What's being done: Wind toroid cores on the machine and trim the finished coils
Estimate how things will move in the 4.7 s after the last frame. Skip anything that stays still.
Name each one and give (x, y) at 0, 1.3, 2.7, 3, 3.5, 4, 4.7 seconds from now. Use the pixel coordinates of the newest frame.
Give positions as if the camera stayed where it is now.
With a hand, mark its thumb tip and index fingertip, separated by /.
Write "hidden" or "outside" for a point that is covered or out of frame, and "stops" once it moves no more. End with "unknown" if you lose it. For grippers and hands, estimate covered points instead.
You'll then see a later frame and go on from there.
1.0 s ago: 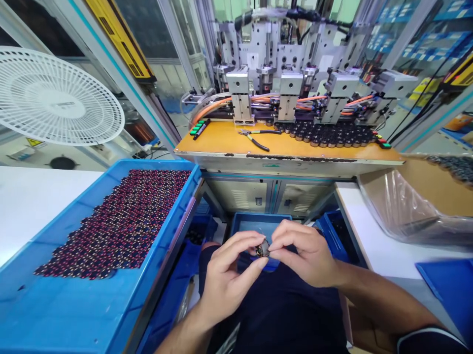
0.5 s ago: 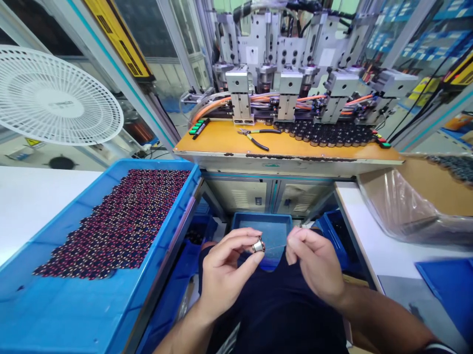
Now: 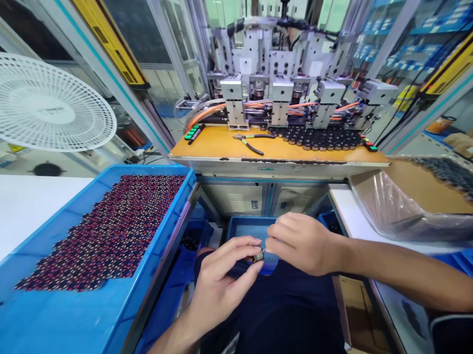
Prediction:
wound toroid coil: (259, 256) (215, 247) (236, 244) (237, 245) (240, 247) (239, 251) (238, 253)
green and black wire cutters: (250, 142) (253, 172) (265, 266) (268, 262) (276, 266) (270, 270) (269, 271)
left hand: (257, 264)/(262, 255) (216, 258)/(215, 252) (236, 255)/(239, 247) (235, 255)/(238, 248) (238, 260)/(218, 246) (235, 263)/(220, 249) (235, 267)/(218, 251)
right hand: (271, 251)/(271, 253) (269, 189)/(260, 171) (278, 292)/(257, 277) (277, 288)/(258, 273) (289, 299)/(268, 256) (287, 303)/(264, 291) (286, 307)/(268, 295)

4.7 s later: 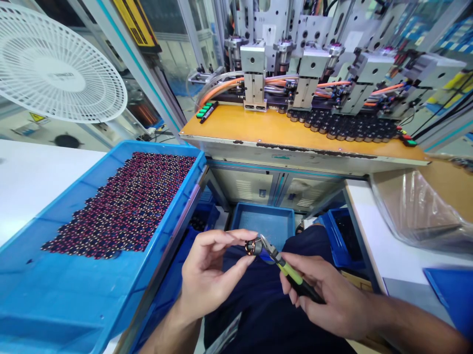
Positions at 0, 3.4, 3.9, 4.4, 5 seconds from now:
green and black wire cutters: (286, 269) (254, 115) stops
right hand: (300, 308)/(282, 294) outside outside outside outside

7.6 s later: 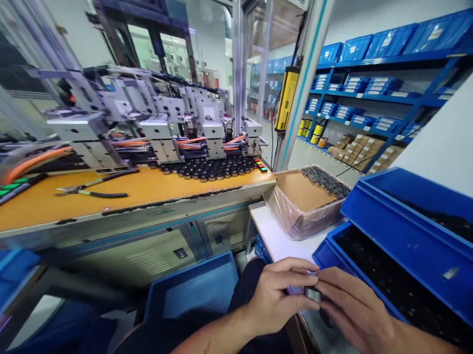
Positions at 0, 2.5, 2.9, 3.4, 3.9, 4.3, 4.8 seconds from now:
silver metal ring core: (313, 294) (277, 261) (309, 277) (314, 280) (315, 284) (324, 284) (324, 280)
black plastic end cap: hidden hidden (322, 285) (323, 283) (321, 288) (325, 280) (324, 276)
left hand: (324, 315)/(324, 281) (288, 278)/(283, 253) (316, 299)/(317, 267) (322, 301)/(323, 269) (323, 305)/(321, 273) (322, 295)/(329, 277) (324, 286)/(321, 263)
right hand: (332, 299)/(318, 287) (416, 197)/(410, 198) (323, 284)/(318, 276) (329, 290)/(324, 277) (327, 298)/(323, 280) (338, 293)/(331, 285) (332, 287)/(327, 278)

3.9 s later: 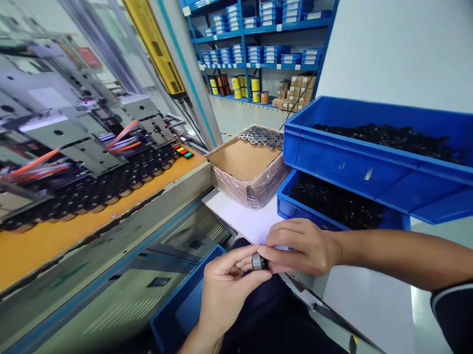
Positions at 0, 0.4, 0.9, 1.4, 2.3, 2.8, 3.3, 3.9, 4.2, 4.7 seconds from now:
silver metal ring core: (257, 262) (263, 259) (263, 255) (263, 249) (214, 243) hidden hidden hidden hidden hidden
black plastic end cap: (264, 262) (264, 254) (262, 250) (262, 244) (217, 239) hidden hidden hidden hidden hidden
left hand: (272, 274)/(262, 246) (269, 266)/(265, 250) (263, 260)/(261, 235) (260, 253)/(257, 234) (224, 248)/(217, 249) (37, 225)/(28, 231) (149, 170)/(138, 157) (274, 151)/(271, 147) (274, 151)/(270, 147) (278, 151)/(275, 147)
right hand: (269, 271)/(263, 254) (276, 261)/(269, 257) (272, 256)/(263, 252) (267, 254)/(261, 246) (271, 253)/(260, 231) (300, 197)/(298, 195) (307, 207)/(306, 212) (305, 206)/(304, 209) (300, 202)/(301, 210) (296, 200)/(296, 209)

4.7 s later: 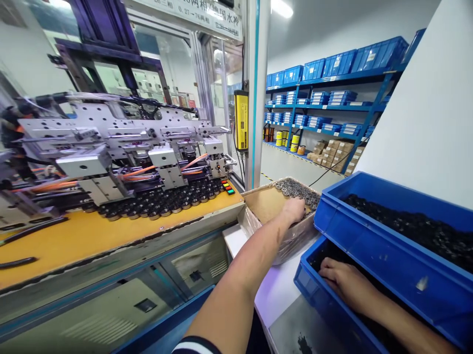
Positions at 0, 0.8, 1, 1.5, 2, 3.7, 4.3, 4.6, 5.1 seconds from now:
silver metal ring core: hidden (245, 312) (252, 335) (267, 349) outside (237, 321) (267, 333) (268, 338) (268, 346)
black plastic end cap: hidden (283, 294) outside outside outside hidden hidden hidden hidden
black plastic end cap: hidden hidden hidden hidden hidden hidden (276, 334) (276, 341) (275, 351)
left hand: (309, 212)/(306, 206) (252, 333)/(252, 297) outside/(260, 318) outside/(274, 328) outside/(273, 330) (250, 347)/(248, 309) (280, 353)/(276, 316) outside/(277, 321) outside/(281, 330)
right hand: (322, 276)/(320, 287) (294, 298)/(286, 293) (275, 348)/(261, 342) outside outside/(275, 351) unknown

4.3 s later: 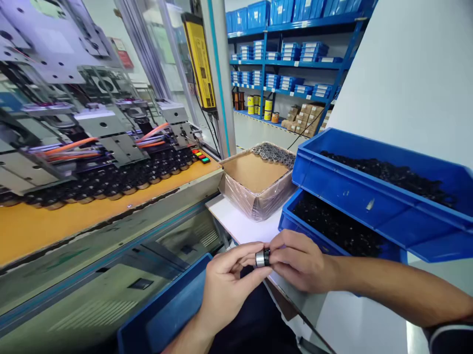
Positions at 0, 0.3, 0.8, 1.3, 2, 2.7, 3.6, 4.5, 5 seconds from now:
silver metal ring core: (260, 259) (261, 261) (262, 265) (272, 271) (271, 261) hidden hidden hidden hidden
black plastic end cap: (268, 257) (268, 260) (268, 267) (271, 266) (269, 254) hidden hidden hidden hidden
left hand: (272, 269)/(266, 245) (272, 273)/(268, 249) (276, 283)/(271, 253) (278, 280)/(276, 261) (263, 265)/(269, 239) (88, 207)/(88, 210) outside unknown
right hand: (275, 261)/(270, 263) (275, 264)/(268, 256) (275, 275)/(270, 261) (279, 272)/(272, 265) (278, 266)/(271, 256) (279, 267)/(267, 249) outside outside unknown

